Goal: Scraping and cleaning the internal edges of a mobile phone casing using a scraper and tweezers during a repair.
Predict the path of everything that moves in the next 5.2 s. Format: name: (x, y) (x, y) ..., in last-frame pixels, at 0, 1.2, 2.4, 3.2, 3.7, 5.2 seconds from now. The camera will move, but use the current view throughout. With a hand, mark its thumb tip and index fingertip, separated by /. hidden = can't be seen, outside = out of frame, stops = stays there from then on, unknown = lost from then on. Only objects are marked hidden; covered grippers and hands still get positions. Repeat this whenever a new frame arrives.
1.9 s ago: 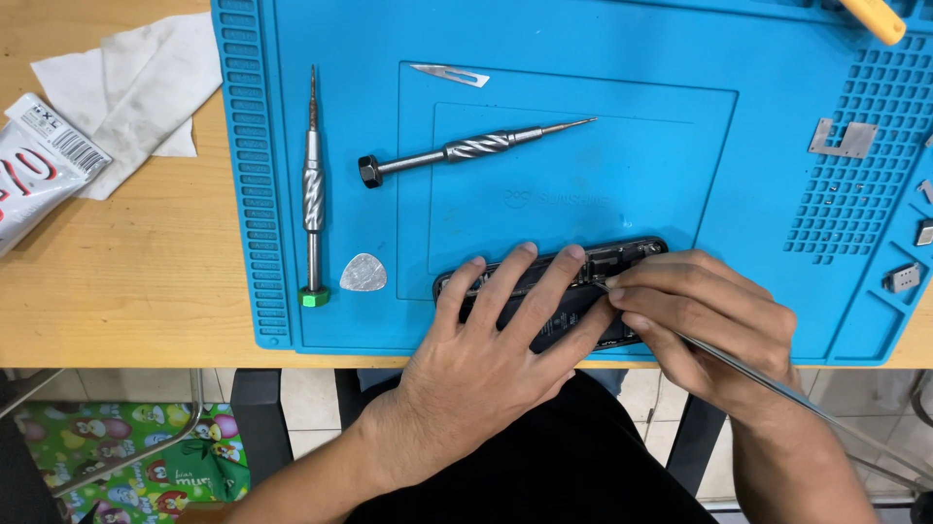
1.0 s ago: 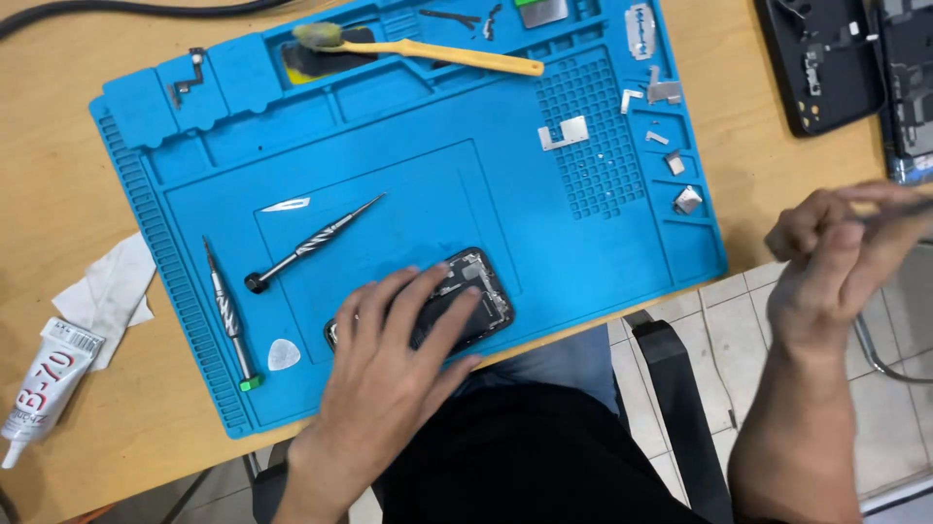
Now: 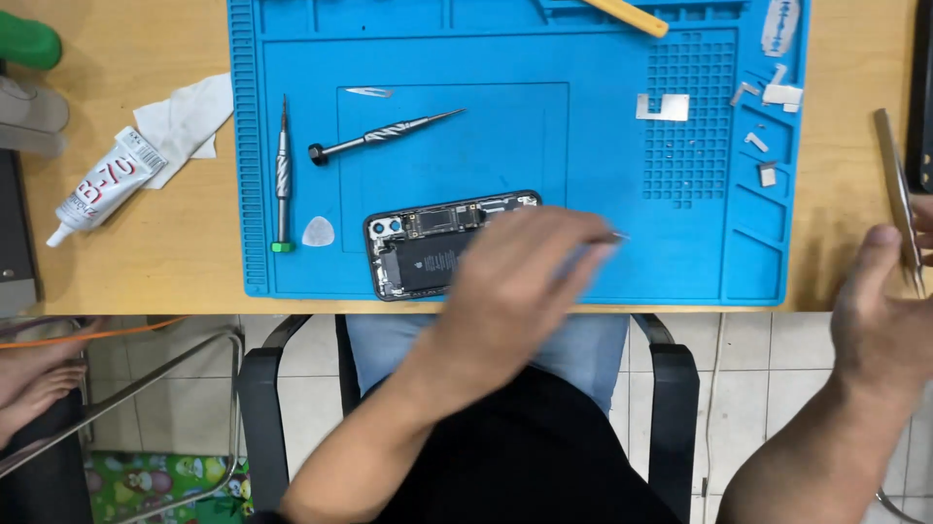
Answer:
small silver SIM reader module: (612, 237) (486, 202) (498, 199) (498, 208) stops
left hand: (605, 249)/(604, 233) (470, 181)/(468, 180) (484, 173)/(485, 182) (484, 175)/(480, 182) (485, 183)/(478, 185) (478, 199)/(481, 184)
right hand: (857, 230)/(879, 206) (510, 241)/(483, 215) (511, 231)/(479, 218) (516, 238)/(502, 208) (522, 227)/(503, 199) (502, 209)/(502, 190)

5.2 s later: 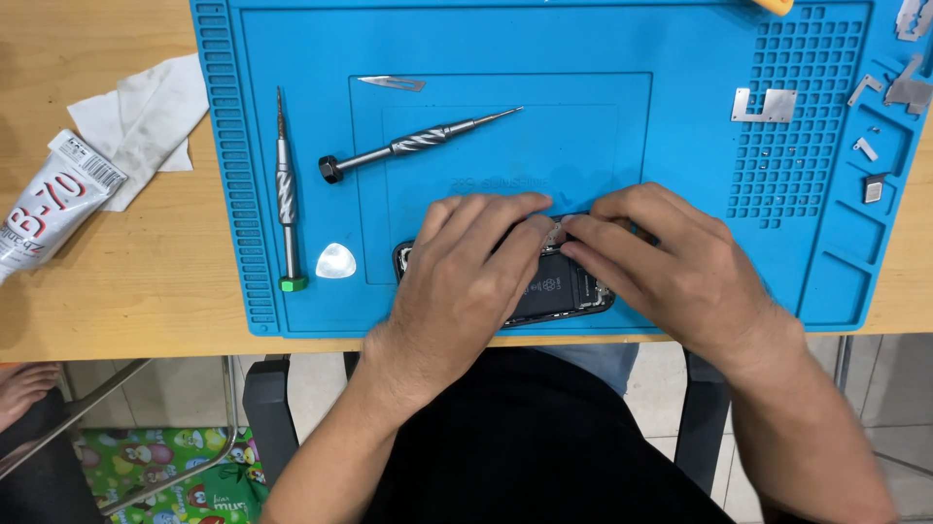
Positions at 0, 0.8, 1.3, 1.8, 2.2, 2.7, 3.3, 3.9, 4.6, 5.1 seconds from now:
opened smartphone with exposed battery: (504, 274) (498, 278) (489, 279) (487, 279) (484, 277) (497, 277) (501, 274) (505, 270) (515, 269) (513, 269)
left hand: (543, 236)/(549, 220) (471, 245)/(487, 229) (406, 262)/(425, 249) (421, 264)/(435, 253) (429, 274)/(438, 259) (475, 285)/(482, 272) (508, 293)/(508, 288) (532, 264)/(534, 261) (564, 239)/(561, 229) (555, 231)/(563, 226)
right hand: (569, 245)/(573, 225) (553, 247)/(559, 218) (555, 250)/(553, 225) (555, 251)/(553, 219) (559, 252)/(551, 234) (558, 244)/(553, 234) (580, 254)/(564, 237) (619, 245)/(590, 232) (594, 211)/(588, 208) (598, 229)/(590, 200)

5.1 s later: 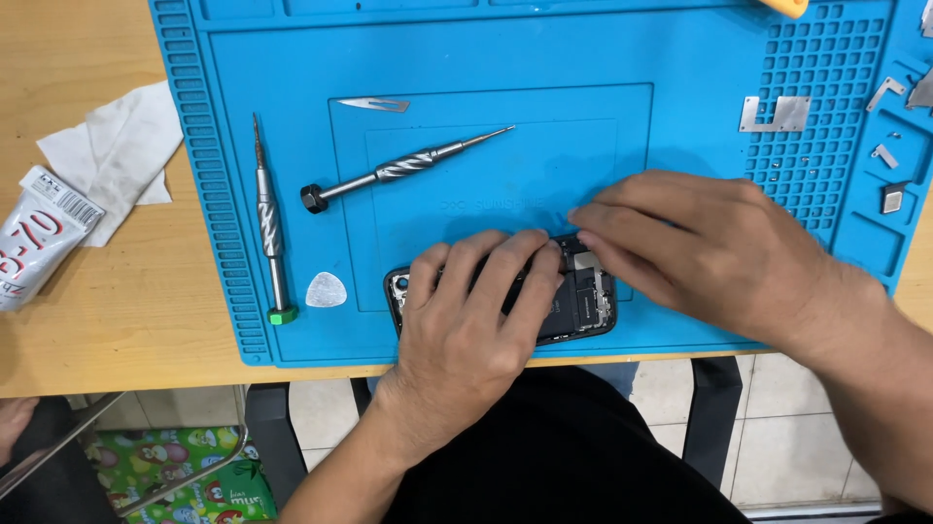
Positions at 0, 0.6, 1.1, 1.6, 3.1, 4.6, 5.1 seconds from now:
small silver SIM reader module: (560, 256) (563, 258) (568, 256) hidden (554, 253) (578, 250) (578, 250)
left hand: (542, 257)/(552, 252) (562, 275)/(550, 245) (551, 259)/(558, 244) (570, 245)/(561, 242) (405, 289)/(418, 283) (431, 301)/(438, 294) (497, 356)/(502, 342)
right hand: (591, 250)/(581, 220) (599, 284)/(583, 254) (602, 288)/(580, 252) (637, 248)/(606, 248) (582, 266)/(558, 257) (649, 286)/(618, 274) unknown

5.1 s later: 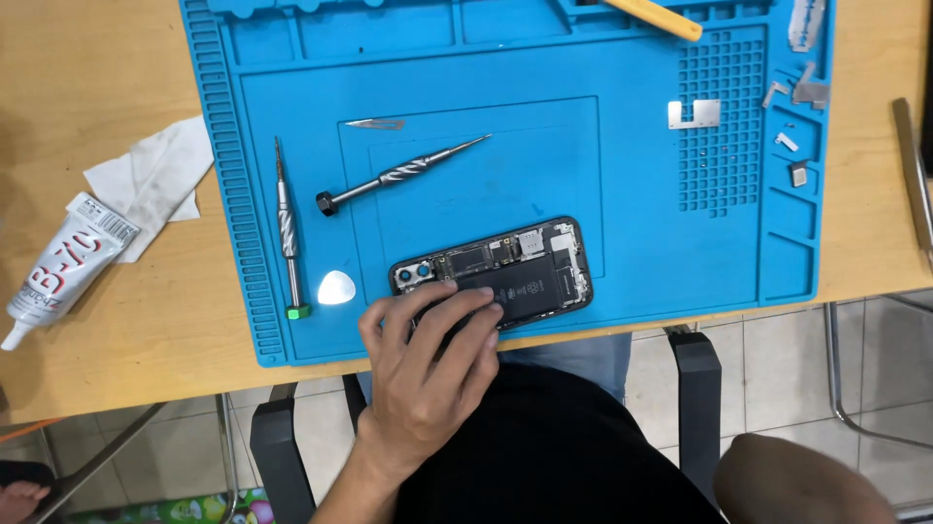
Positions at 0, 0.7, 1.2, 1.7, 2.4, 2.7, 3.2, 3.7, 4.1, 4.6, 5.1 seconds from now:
black-capped precision screwdriver: (404, 172) (404, 172) (391, 190) (813, 300) (876, 286) (846, 289) (791, 335) (785, 344) (798, 347) (797, 346) (802, 338)
opened smartphone with exposed battery: (491, 277) (488, 311) (488, 311) (503, 302) (551, 281) (536, 285) (538, 272) (551, 271) (542, 267) stops
left hand: (490, 326)/(494, 313) (254, 317)/(239, 299) (251, 318)/(208, 289) (465, 361)/(438, 271) (496, 344)/(491, 257) (498, 340)/(487, 260) (520, 333)/(506, 257) (569, 326)/(578, 254) (572, 319)/(589, 249) stops

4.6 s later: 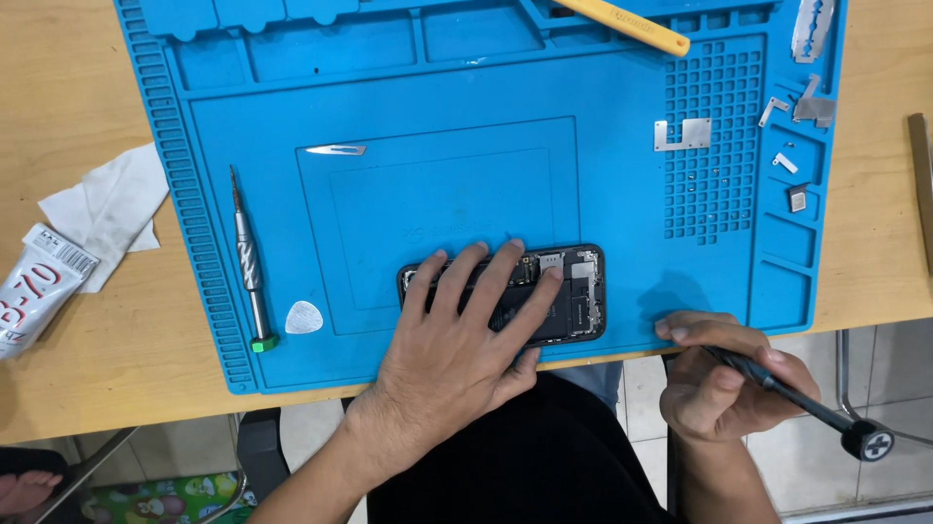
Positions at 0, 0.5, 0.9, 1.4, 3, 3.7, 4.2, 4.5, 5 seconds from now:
black-capped precision screwdriver: (780, 387) (789, 373) (793, 358) (842, 365) (874, 139) (895, 181) (895, 181) (908, 170) outside
left hand: (533, 345)/(552, 271) (540, 347)/(556, 270) (536, 348)/(555, 271) (544, 350)/(561, 272) (541, 357)/(550, 283) (538, 359)/(545, 285) (546, 371)/(556, 280) (441, 357)/(405, 299) (381, 350)/(345, 313)
right hand: (733, 370)/(764, 358) (740, 359)/(875, 387) (744, 346)/(886, 405) (781, 342)/(849, 342) (848, 124)/(835, 97) (695, 311)/(684, 303) (914, 201)/outside (899, 177)/(922, 156) outside

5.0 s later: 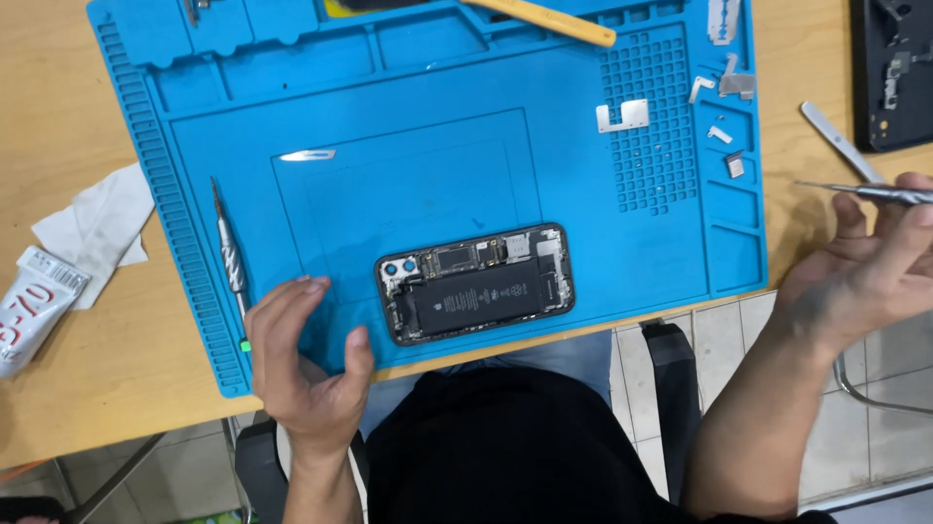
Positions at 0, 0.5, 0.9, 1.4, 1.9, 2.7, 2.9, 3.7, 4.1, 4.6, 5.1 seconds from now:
black-capped precision screwdriver: (892, 194) (861, 185) (868, 186) (869, 184) (866, 184) (865, 185) (864, 185) (732, 269) (664, 313) (676, 311) (741, 346)
left hand: (359, 326)/(323, 293) (368, 315)/(349, 284) (381, 310)/(357, 277) (383, 310)/(360, 277) (388, 308)/(367, 273) (391, 305)/(373, 272) (391, 306)/(373, 271) (393, 304)/(377, 280) (503, 305)/(499, 260) (403, 296)/(383, 259) (656, 124)/(661, 101)
right hand: (919, 203)/(931, 188) (900, 202)/(885, 181) (907, 203)/(895, 180) (908, 202)/(896, 179) (904, 205)/(891, 178) (903, 203)/(889, 177) (904, 203)/(890, 177) (931, 237)/(903, 191) (633, 288)/(639, 279) (646, 277)/(638, 267) (707, 290)/(691, 277)

